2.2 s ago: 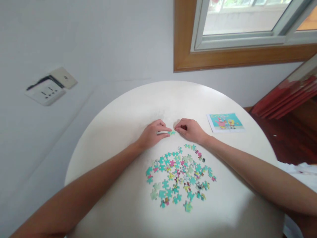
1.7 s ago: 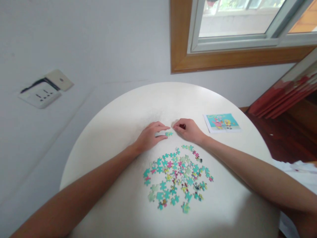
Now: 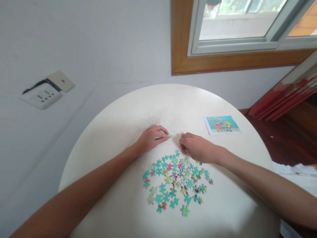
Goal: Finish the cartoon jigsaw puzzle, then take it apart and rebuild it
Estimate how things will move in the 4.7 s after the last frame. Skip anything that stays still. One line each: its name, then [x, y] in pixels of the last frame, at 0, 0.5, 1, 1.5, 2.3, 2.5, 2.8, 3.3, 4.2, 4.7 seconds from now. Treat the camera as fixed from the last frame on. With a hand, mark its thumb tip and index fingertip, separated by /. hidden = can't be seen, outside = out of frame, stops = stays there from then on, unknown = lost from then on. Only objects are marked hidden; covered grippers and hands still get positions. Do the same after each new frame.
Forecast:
turquoise puzzle piece: hidden hidden [184, 142] [180, 147] hidden hidden hidden [181, 147] stops
pale green puzzle piece: [182, 162] [182, 162] [182, 162] [182, 162] hidden hidden hidden [178, 140] stops
left hand: [168, 139]/[170, 139] [168, 139]/[170, 139] [168, 139]/[171, 139] [168, 139]/[171, 139] [168, 139]/[170, 139] [168, 139]/[170, 139] [168, 139]/[170, 139] [169, 141]/[172, 141] [171, 144]/[174, 144] [171, 144]/[174, 144]
right hand: [185, 150]/[184, 152] [185, 152]/[183, 153] [188, 140]/[183, 143] [182, 146]/[182, 147] [179, 159]/[179, 162] [179, 159]/[179, 162] [181, 159]/[179, 162] [182, 140]/[181, 140] [179, 137]/[176, 140] [179, 137]/[177, 139]

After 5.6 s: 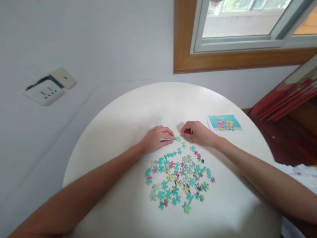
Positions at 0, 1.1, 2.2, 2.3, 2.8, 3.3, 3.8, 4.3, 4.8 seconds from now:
light green starter puzzle piece: [177, 139] [173, 137] [172, 137] [172, 137] [172, 137] [171, 137] [172, 138] [172, 136] [171, 135]
left hand: [173, 142]/[176, 141] [171, 139]/[172, 136] [169, 138]/[170, 137] [169, 138]/[170, 136] [169, 137]/[170, 136] [168, 133]/[171, 133] [167, 137]/[178, 137] stops
right hand: [184, 136]/[182, 136] [181, 138]/[181, 138] [181, 138]/[182, 138] [181, 138]/[182, 138] [180, 138]/[181, 137] [184, 132]/[183, 134] [188, 142]/[186, 143] [191, 135]/[187, 138] [193, 136]/[190, 138]

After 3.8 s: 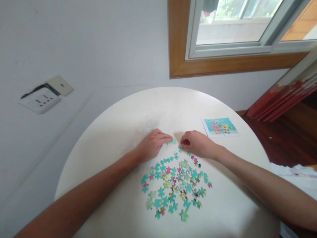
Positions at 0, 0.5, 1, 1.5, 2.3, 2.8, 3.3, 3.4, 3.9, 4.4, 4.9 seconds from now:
teal puzzle piece: [189, 153] [189, 153] [189, 153] [189, 152] [187, 147] [176, 138] [175, 140] [175, 140] [184, 143] [190, 150] [190, 150]
right hand: [184, 147]/[183, 148] [188, 139]/[184, 142] [190, 140]/[187, 143] [192, 156]/[190, 154] [188, 145]/[187, 147] [178, 137]/[178, 138] [178, 138]/[177, 140] [178, 138]/[177, 140] [186, 140]/[185, 142] [191, 147]/[191, 148] [183, 146]/[183, 147]

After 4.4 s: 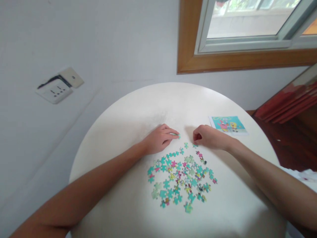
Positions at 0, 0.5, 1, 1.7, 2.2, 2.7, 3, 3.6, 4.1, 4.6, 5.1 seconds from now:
left hand: [172, 139]/[181, 139] [172, 139]/[181, 139] [172, 139]/[181, 139] [172, 138]/[181, 138] [172, 139]/[180, 138] [171, 135]/[179, 134] [173, 136]/[175, 133] stops
right hand: [197, 143]/[196, 144] [189, 141]/[188, 143] [188, 144]/[188, 144] [188, 140]/[190, 142] [184, 149]/[185, 152] [193, 126]/[191, 129] [193, 130]/[191, 133] stops

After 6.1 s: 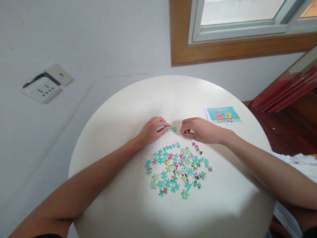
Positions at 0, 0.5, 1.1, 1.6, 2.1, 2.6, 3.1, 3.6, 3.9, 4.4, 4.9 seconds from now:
mint green puzzle piece: [185, 194] [185, 194] [185, 194] [185, 194] [185, 194] [185, 194] [185, 194] [185, 198] [179, 173] [176, 128] [176, 129]
left hand: [168, 128]/[171, 128] [168, 128]/[171, 128] [168, 128]/[171, 128] [167, 128]/[171, 128] [168, 128]/[171, 128] [168, 128]/[171, 128] [168, 128]/[171, 128] [168, 128]/[172, 128] [169, 129]/[172, 128] [169, 133]/[176, 132] [169, 133]/[176, 132]
right hand: [186, 134]/[184, 139] [195, 125]/[194, 128] [195, 125]/[193, 128] [195, 125]/[193, 127] [195, 125]/[193, 127] [195, 125]/[193, 127] [185, 186]/[185, 186] [184, 202]/[183, 197] [182, 171]/[183, 176] [178, 127]/[179, 128] [178, 127]/[179, 129]

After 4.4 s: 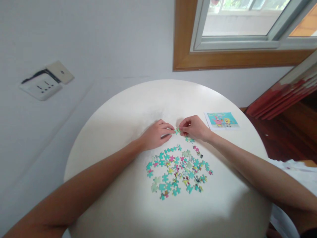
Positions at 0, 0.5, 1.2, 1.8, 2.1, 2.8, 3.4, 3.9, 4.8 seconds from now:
right hand: [180, 130]/[180, 131] [179, 130]/[181, 132] [186, 125]/[186, 127] [186, 130]/[183, 131] [186, 130]/[183, 132] [193, 129]/[189, 131] [194, 143]/[193, 141] [194, 136]/[193, 137] [184, 142]/[182, 147]

